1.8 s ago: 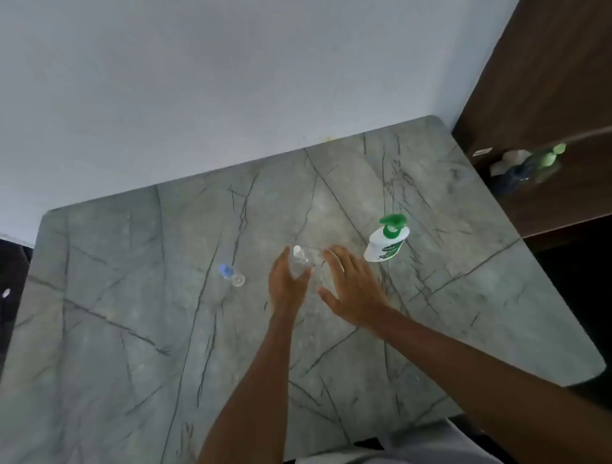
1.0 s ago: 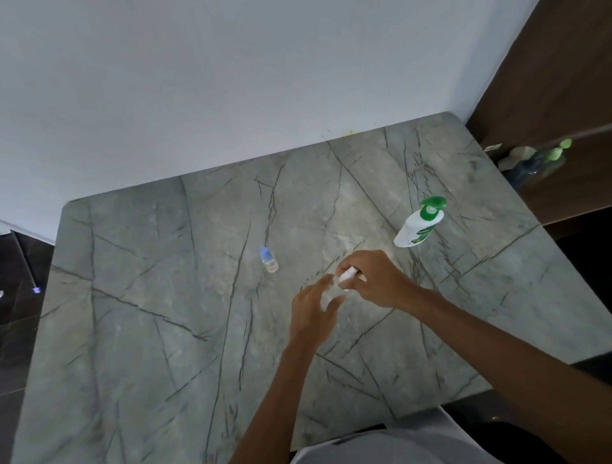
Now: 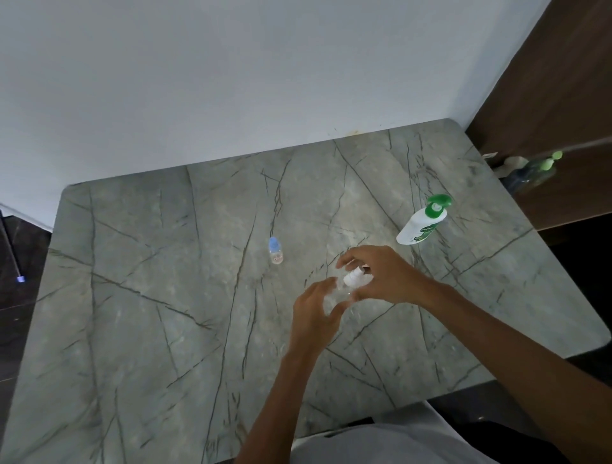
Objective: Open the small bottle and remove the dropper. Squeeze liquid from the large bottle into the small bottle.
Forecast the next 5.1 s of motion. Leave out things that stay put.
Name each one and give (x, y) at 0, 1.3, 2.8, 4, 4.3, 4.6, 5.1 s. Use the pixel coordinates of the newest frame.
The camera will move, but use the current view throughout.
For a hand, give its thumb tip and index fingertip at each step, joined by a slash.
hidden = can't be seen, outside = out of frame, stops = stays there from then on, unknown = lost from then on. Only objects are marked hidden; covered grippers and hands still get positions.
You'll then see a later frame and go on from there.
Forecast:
small clear bottle: (335, 298) (326, 312) (332, 324) (334, 300) (338, 322) (348, 330) (344, 328)
white dropper cap with tube: (355, 276) (383, 239) (300, 249) stops
white Dettol bottle with green pump: (423, 223) (423, 223) (423, 223) (403, 305) (401, 323) stops
left hand: (351, 298)/(335, 279) (340, 312)/(327, 295) (348, 324)/(336, 307) (350, 302)/(339, 290) (355, 323)/(346, 311) (365, 336)/(353, 313) (360, 331)/(349, 310)
right hand: (346, 300)/(339, 269) (375, 246)/(373, 239) (401, 250)/(420, 236) (393, 298)/(415, 266) (391, 317)/(409, 284) (430, 324)/(403, 285) (391, 281)/(380, 289)

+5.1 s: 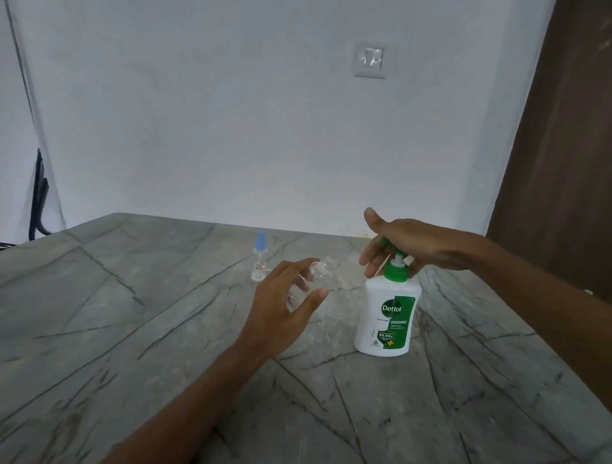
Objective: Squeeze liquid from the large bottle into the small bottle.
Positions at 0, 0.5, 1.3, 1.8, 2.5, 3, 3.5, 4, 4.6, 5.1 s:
small clear bottle: (307, 283) (339, 267) (356, 264) (352, 257) (352, 265) stops
left hand: (328, 285)/(319, 259) (354, 273)/(349, 242) (368, 265)/(365, 235) (364, 263)/(358, 233) (372, 267)/(363, 239) stops
right hand: (367, 209)/(363, 266) (377, 204)/(364, 265) (377, 212)/(364, 266) (385, 218)/(387, 241) (402, 306)/(393, 249) (402, 303)/(392, 248) (410, 292)/(396, 240) (413, 294)/(394, 242) (418, 292)/(395, 243) (419, 298)/(395, 247)

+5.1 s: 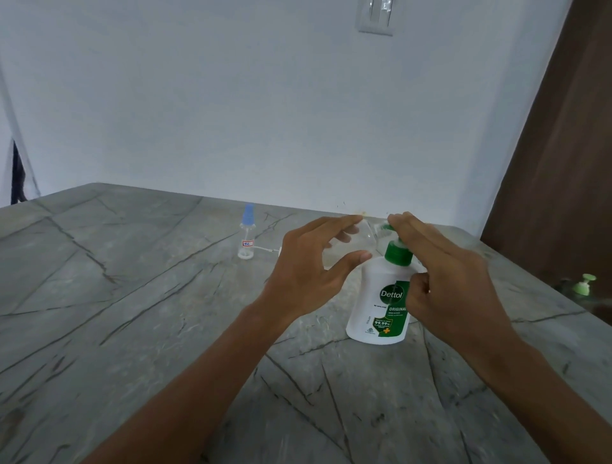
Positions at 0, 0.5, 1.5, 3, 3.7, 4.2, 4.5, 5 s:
small clear bottle: (349, 244) (349, 244) (351, 245) (347, 244) (311, 247) (303, 252) stops
white Dettol bottle with green pump: (383, 295) (383, 294) (385, 295) (388, 296) (384, 288) (374, 289) stops
left hand: (371, 249)/(358, 212) (369, 251)/(356, 217) (372, 249)/(359, 216) (373, 249)/(358, 216) (338, 255)/(322, 226) (332, 259)/(314, 226) stops
right hand: (422, 281)/(397, 223) (415, 285)/(394, 229) (414, 277)/(393, 223) (416, 211)/(379, 251) (362, 212)/(359, 252) (358, 206)/(364, 258) stops

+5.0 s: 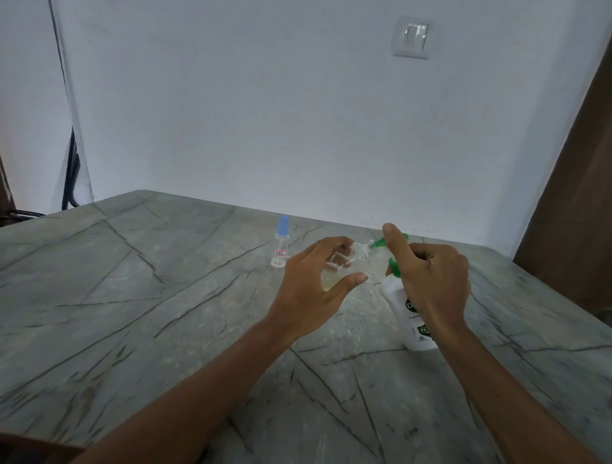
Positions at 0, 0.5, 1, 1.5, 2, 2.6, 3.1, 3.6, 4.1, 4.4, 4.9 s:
small clear bottle: (342, 265) (346, 266) (347, 272) (353, 271) (353, 273) (350, 277) (351, 274) (350, 274) (352, 280) stops
white Dettol bottle with green pump: (407, 302) (410, 303) (411, 306) (412, 311) (417, 316) stops
left hand: (367, 271)/(352, 240) (373, 272)/(357, 241) (372, 277)/(358, 247) (378, 278)/(362, 246) (378, 282)/(362, 249) (379, 287)/(363, 253) (380, 283)/(363, 251) (380, 283)/(364, 248) (379, 288)/(363, 253) (378, 284)/(359, 247) (377, 289)/(361, 252)
right hand: (395, 224)/(397, 274) (396, 225)/(411, 282) (399, 234)/(396, 276) (400, 228)/(399, 276) (400, 231)/(395, 275) (406, 242)/(412, 283) (401, 235)/(416, 287) (402, 236)/(405, 281) (405, 243)/(405, 279) (399, 235)/(411, 283) (405, 243)/(404, 279)

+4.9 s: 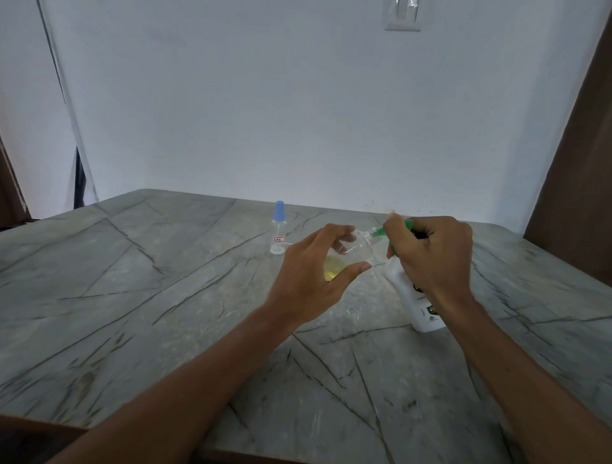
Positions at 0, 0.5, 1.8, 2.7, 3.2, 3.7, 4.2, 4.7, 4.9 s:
right hand: (396, 214)/(399, 252) (398, 199)/(385, 244) (399, 207)/(405, 261) (399, 206)/(391, 249) (393, 200)/(385, 245) (405, 210)/(397, 255) (393, 200)/(388, 249) (404, 209)/(390, 247) (393, 200)/(386, 249)

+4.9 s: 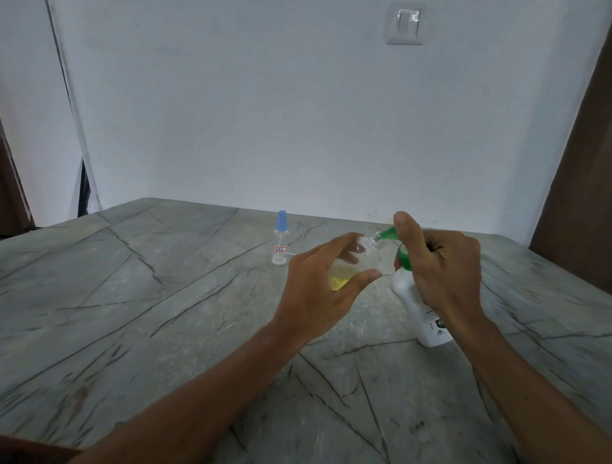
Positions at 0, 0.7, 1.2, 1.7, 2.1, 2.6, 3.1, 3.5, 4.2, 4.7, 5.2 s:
right hand: (397, 210)/(391, 260) (403, 217)/(389, 251) (410, 206)/(400, 269) (406, 214)/(392, 255) (404, 212)/(395, 264) (396, 209)/(390, 261) (401, 212)/(388, 253) (402, 208)/(389, 258) (402, 213)/(392, 261) (399, 214)/(399, 271) (406, 220)/(397, 264)

